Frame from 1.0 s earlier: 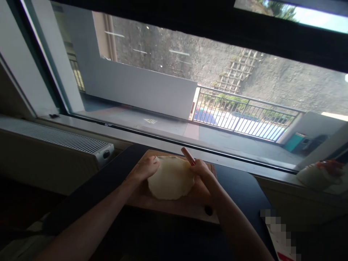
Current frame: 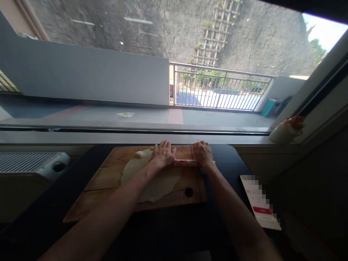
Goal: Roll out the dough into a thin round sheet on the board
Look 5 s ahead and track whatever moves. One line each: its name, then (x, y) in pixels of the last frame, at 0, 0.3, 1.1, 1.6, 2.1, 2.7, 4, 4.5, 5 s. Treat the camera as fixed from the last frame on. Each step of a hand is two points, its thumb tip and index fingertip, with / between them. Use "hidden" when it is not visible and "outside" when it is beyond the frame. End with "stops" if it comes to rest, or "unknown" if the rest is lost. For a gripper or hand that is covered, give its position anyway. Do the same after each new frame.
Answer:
wooden rolling pin with red label: (184, 163) (183, 179) (184, 165) (184, 168) (183, 174) (184, 172) (130, 181) (130, 179) (128, 176)
left hand: (174, 151)/(170, 144) (171, 178)/(170, 163) (177, 154)/(170, 147) (176, 160)/(172, 153) (176, 170)/(173, 158) (177, 168)/(173, 155) (122, 195)/(122, 175) (118, 195)/(121, 177) (116, 181)/(115, 169)
right hand: (194, 145)/(195, 148) (194, 175)/(194, 167) (192, 153)/(193, 153) (193, 159)/(194, 156) (195, 172)/(197, 163) (196, 168)/(199, 158) (142, 174)/(145, 162) (137, 163)/(142, 154) (126, 152)/(132, 145)

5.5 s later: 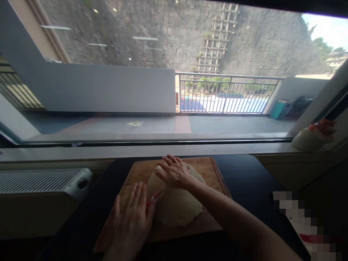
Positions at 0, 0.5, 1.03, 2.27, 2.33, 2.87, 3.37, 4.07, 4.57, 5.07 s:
pale round dough sheet: (175, 195) (175, 195) (175, 195) (172, 211) (173, 213) (173, 211) (174, 206) (175, 190) stops
wooden rolling pin with red label: (159, 194) (176, 199) (158, 187) (165, 170) (166, 169) (153, 169) (153, 169) (160, 169) (160, 185) (163, 189)
left hand: (154, 205)/(148, 187) (173, 231)/(173, 205) (142, 213)/(141, 208) unknown
right hand: (158, 174)/(159, 164) (179, 196)/(176, 177) (180, 163)/(185, 163) (198, 224)/(194, 216) (205, 214)/(200, 209) (159, 222)/(158, 196) (180, 170)/(184, 168) (205, 155)/(203, 153) (170, 166)/(169, 162) (172, 180)/(173, 168)

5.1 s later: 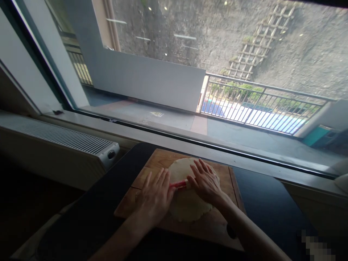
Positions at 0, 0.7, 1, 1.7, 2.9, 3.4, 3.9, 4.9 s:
wooden rolling pin with red label: (179, 184) (177, 176) (183, 185) (190, 187) (233, 198) (232, 194) (230, 199) (232, 202)
left hand: (172, 189)/(171, 174) (173, 173)/(168, 161) (180, 202)/(182, 182) (190, 209)/(191, 185) (220, 176)/(215, 166) (222, 178)/(218, 167) (219, 182)/(214, 169) (224, 182)/(218, 172)
right hand: (190, 179)/(191, 167) (183, 158)/(184, 151) (192, 181)/(191, 168) (197, 182)/(196, 168) (270, 231)/(255, 208) (250, 227)/(252, 201) (250, 242)/(253, 210) (251, 219)/(251, 203)

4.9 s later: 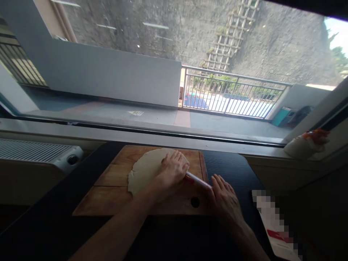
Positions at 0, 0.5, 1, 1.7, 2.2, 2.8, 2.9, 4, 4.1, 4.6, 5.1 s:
wooden rolling pin with red label: (196, 179) (192, 174) (188, 179) (186, 174) (185, 174) (187, 170) (185, 170) (185, 167) (185, 173) (186, 167) (183, 162)
left hand: (188, 163)/(185, 156) (184, 157)/(180, 152) (178, 167)/(175, 160) (176, 163)/(172, 156) (176, 161)/(171, 154) (178, 157)/(172, 151) (178, 162)/(172, 154) (178, 156)/(173, 150) (180, 169)/(174, 158) (177, 156)/(172, 150) (174, 150)/(172, 150)
right hand: (210, 189)/(212, 177) (205, 171)/(210, 165) (202, 180)/(207, 169) (198, 165)/(202, 159) (195, 162)/(199, 157) (193, 158)/(195, 155) (193, 162)/(195, 157) (192, 154)/(193, 154) (194, 166)/(195, 160) (191, 155)/(193, 151) (189, 148)/(192, 145)

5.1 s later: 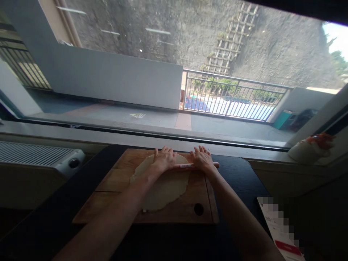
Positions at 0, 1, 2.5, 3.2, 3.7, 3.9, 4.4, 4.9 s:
pale round dough sheet: (160, 181) (160, 181) (160, 181) (160, 181) (160, 183) (162, 184) (156, 182) (144, 194)
wooden rolling pin with red label: (186, 166) (184, 169) (181, 156) (176, 163) (179, 158) (182, 161) (188, 164) (166, 178)
left hand: (177, 154)/(174, 154) (125, 197)/(125, 181) (124, 198)/(127, 183) (123, 198)/(127, 184) (135, 165)/(135, 165) (148, 157)/(145, 160) (139, 169)/(139, 169) (119, 185)/(119, 187)
right hand: (192, 152)/(195, 148) (173, 165)/(173, 161) (162, 142)/(165, 147) (155, 159)/(160, 152) (163, 147)/(166, 145) (182, 164)/(180, 158) (189, 166)/(186, 161) (145, 171)/(152, 165)

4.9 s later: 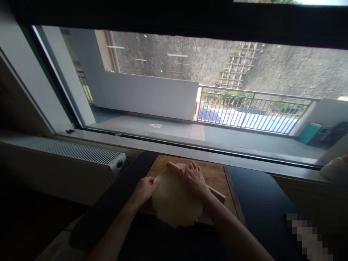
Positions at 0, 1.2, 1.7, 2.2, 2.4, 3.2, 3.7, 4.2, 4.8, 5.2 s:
pale round dough sheet: (177, 195) (177, 196) (177, 196) (180, 182) (176, 192) (174, 196) (175, 197) (176, 197) (177, 196) (197, 183)
wooden rolling pin with red label: (196, 182) (194, 175) (201, 173) (218, 176) (204, 186) (195, 186) (192, 188) (192, 177) (195, 174) (215, 169)
left hand: (160, 183)/(159, 185) (155, 184)/(152, 181) (169, 174)/(166, 176) (169, 175)/(168, 174) (161, 193)/(161, 192) (155, 183)/(156, 180) (153, 184)/(155, 180) (151, 185)/(154, 180) (156, 185)/(157, 191) (185, 182)/(184, 184)
right hand: (180, 174)/(183, 170) (177, 170)/(181, 161) (198, 172)/(198, 166) (223, 183)/(221, 179) (203, 192)/(202, 188) (165, 178)/(168, 167) (161, 181)/(163, 170) (164, 169)/(168, 166) (177, 163)/(179, 155) (216, 174)/(213, 168)

